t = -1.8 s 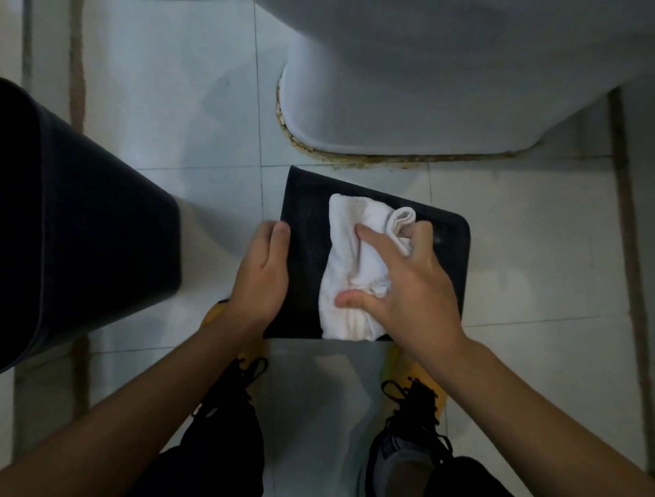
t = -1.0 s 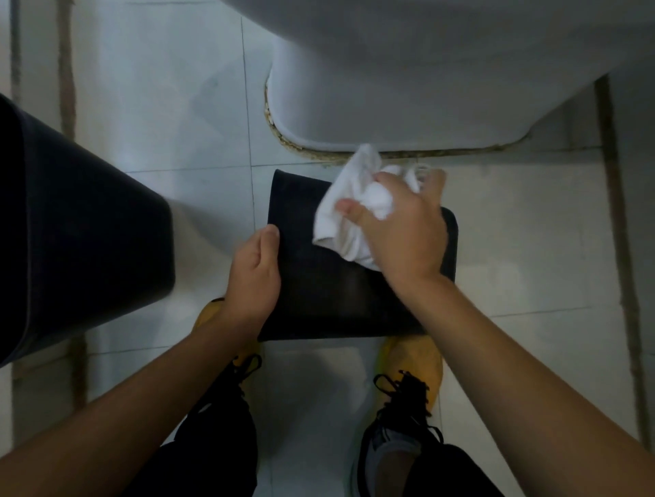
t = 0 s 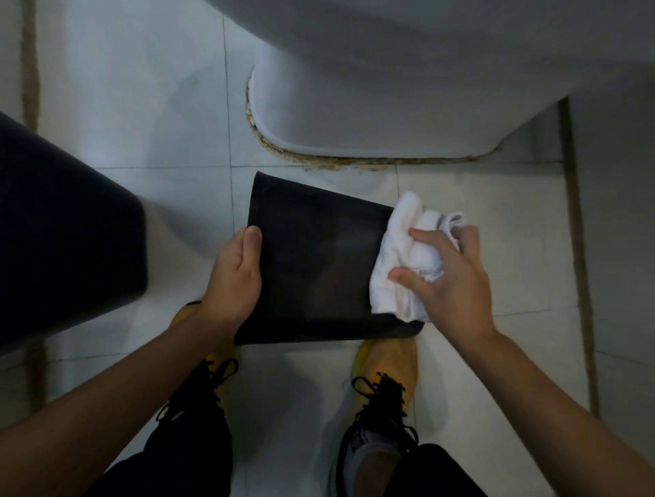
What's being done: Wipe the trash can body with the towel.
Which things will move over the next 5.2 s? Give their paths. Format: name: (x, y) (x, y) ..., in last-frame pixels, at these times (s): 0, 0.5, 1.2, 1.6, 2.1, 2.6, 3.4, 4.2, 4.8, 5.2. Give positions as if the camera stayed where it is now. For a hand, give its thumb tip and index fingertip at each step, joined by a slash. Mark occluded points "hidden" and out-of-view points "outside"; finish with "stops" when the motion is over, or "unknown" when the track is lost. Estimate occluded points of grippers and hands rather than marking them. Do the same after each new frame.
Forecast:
white towel: (414, 258) (317, 273) (374, 274) (345, 275) (394, 217) (353, 212) (335, 291) (339, 260) (351, 264) (352, 266)
left hand: (250, 223)/(275, 241) (244, 237)/(259, 266) (246, 234)/(266, 264) (247, 232)/(265, 261) (246, 233)/(265, 261) (248, 233)/(265, 261) (278, 233)/(274, 217) (292, 231)/(285, 233) (296, 231)/(285, 226) (248, 245)/(233, 222)
right hand: (390, 269)/(414, 232) (303, 293)/(313, 245) (353, 285)/(376, 252) (320, 282)/(347, 250) (381, 200)/(410, 193) (334, 204)/(364, 193) (373, 304)/(380, 258) (366, 249)/(399, 233) (385, 260)/(384, 253) (380, 268)/(370, 258)

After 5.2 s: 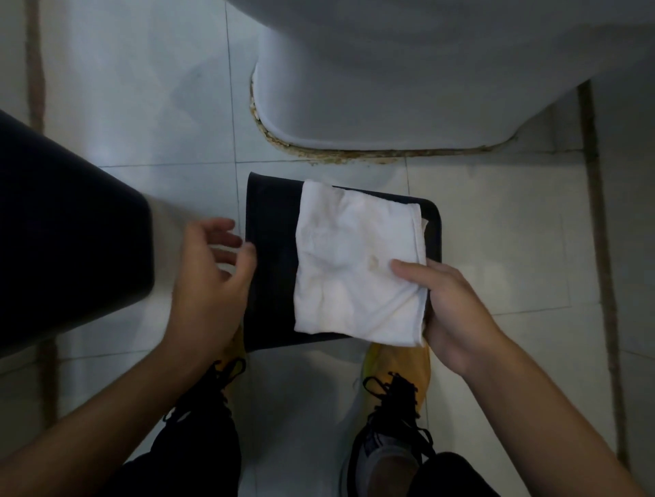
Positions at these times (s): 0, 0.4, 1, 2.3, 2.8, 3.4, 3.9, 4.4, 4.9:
white towel: (360, 262) (368, 263) (363, 260) (324, 256) (320, 233) (375, 270) (387, 247) (372, 267) (351, 246)
left hand: (252, 241)/(237, 218) (366, 240)/(370, 236) (321, 224)/(333, 229) (204, 191)/(221, 165) (228, 150)/(272, 115) (294, 232)/(312, 252) (322, 247)/(295, 222) (332, 152)/(325, 174) (261, 237)/(273, 256)
right hand: (390, 264)/(380, 254) (407, 258)/(381, 258) (412, 258)/(401, 251) (435, 256)/(453, 242) (339, 240)/(347, 227) (423, 290)/(398, 222) (409, 295)/(436, 199) (431, 275)/(413, 226) (308, 266)/(323, 239)

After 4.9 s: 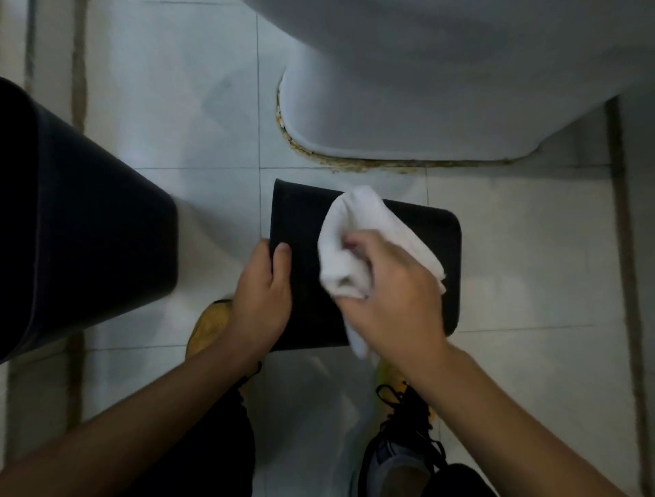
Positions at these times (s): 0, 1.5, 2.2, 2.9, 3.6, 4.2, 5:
white towel: (374, 254) (426, 253) (375, 241) (307, 212) (355, 252) (411, 289) (428, 288)
left hand: (285, 241)/(295, 261) (270, 227)/(291, 240) (271, 231)/(286, 253) (264, 247)/(287, 241) (267, 223)/(302, 237) (264, 222)/(293, 238) (272, 226)/(300, 241)
right hand: (331, 271)/(346, 246) (400, 238)/(406, 208) (330, 244)/(344, 205) (271, 242)/(260, 210) (311, 284)/(310, 255) (374, 308)/(376, 291) (415, 301)/(409, 289)

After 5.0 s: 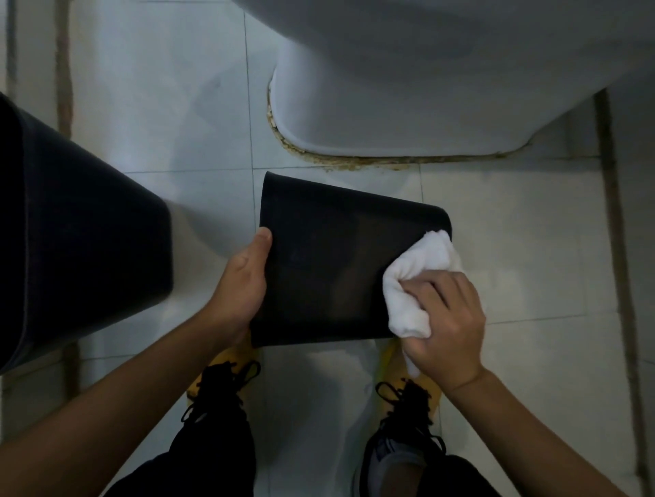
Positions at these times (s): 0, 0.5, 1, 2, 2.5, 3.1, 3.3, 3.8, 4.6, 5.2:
small black trash can: (351, 265) (351, 264) (345, 227) (348, 230) (340, 224) (342, 227) (342, 232) (344, 237) (340, 231) (341, 230)
white towel: (425, 285) (459, 296) (528, 254) (376, 242) (382, 232) (320, 229) (326, 262) (319, 245) (368, 249) (324, 243)
left hand: (267, 227)/(296, 242) (287, 163)/(294, 183) (249, 241)/(279, 233) (245, 218)/(271, 228) (231, 210)/(264, 225) (234, 215)/(262, 230) (231, 223)/(252, 255) (254, 239)/(266, 249) (229, 221)/(248, 256) (246, 239)/(259, 251)
right hand: (413, 298)/(406, 286) (463, 282)/(455, 286) (546, 218)/(554, 225) (340, 237)/(332, 218) (343, 213)/(341, 206) (264, 228)/(264, 214) (280, 275)/(272, 260) (270, 257)/(261, 254) (326, 243)/(321, 247) (266, 231)/(265, 244)

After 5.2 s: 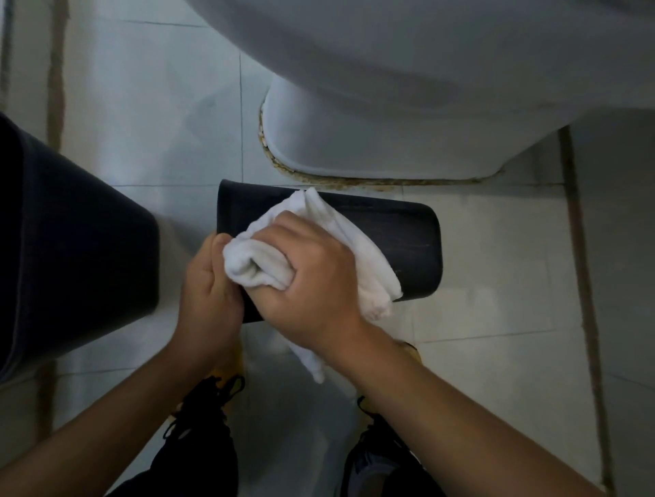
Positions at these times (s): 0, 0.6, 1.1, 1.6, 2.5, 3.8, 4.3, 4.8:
small black trash can: (327, 250) (326, 251) (323, 252) (324, 251) (329, 250) (328, 260) (329, 251) (330, 267)
white towel: (312, 264) (388, 260) (396, 262) (442, 282) (333, 259) (287, 251) (375, 274) (399, 277)
left hand: (236, 256)/(249, 269) (226, 235)/(255, 257) (226, 238)/(250, 270) (230, 239)/(257, 255) (226, 199)/(257, 217) (230, 225)/(249, 250) (230, 195)/(262, 220) (228, 223)/(259, 250)
right hand: (258, 252)/(256, 264) (356, 234)/(355, 229) (385, 246)/(376, 237) (429, 244)/(415, 238) (316, 250)/(333, 219) (255, 211)/(262, 187) (366, 268)/(370, 247) (391, 261)/(404, 237)

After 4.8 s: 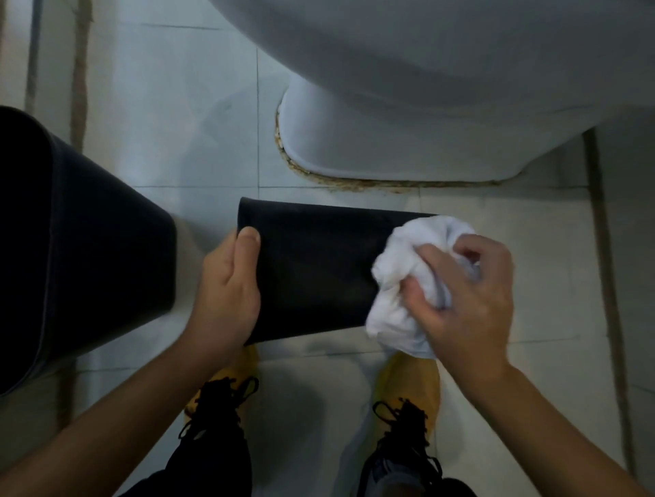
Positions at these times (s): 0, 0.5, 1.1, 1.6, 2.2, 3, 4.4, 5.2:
small black trash can: (350, 271) (354, 291) (367, 287) (363, 278) (364, 279) (363, 277) (354, 282) (354, 281)
white towel: (420, 282) (340, 301) (334, 325) (328, 306) (328, 319) (360, 269) (401, 284) (378, 283)
left hand: (248, 226)/(278, 253) (254, 289)/(273, 323) (281, 285)/(288, 308) (281, 291)/(302, 301) (282, 292)/(294, 308) (275, 280)/(300, 284) (269, 276)/(291, 289) (271, 277)/(296, 291)
right hand: (412, 266)/(425, 241) (324, 294)/(328, 263) (319, 315)/(318, 287) (304, 297)/(308, 263) (304, 317)/(311, 287) (342, 243)/(355, 223) (411, 251)/(426, 247) (387, 250)/(401, 246)

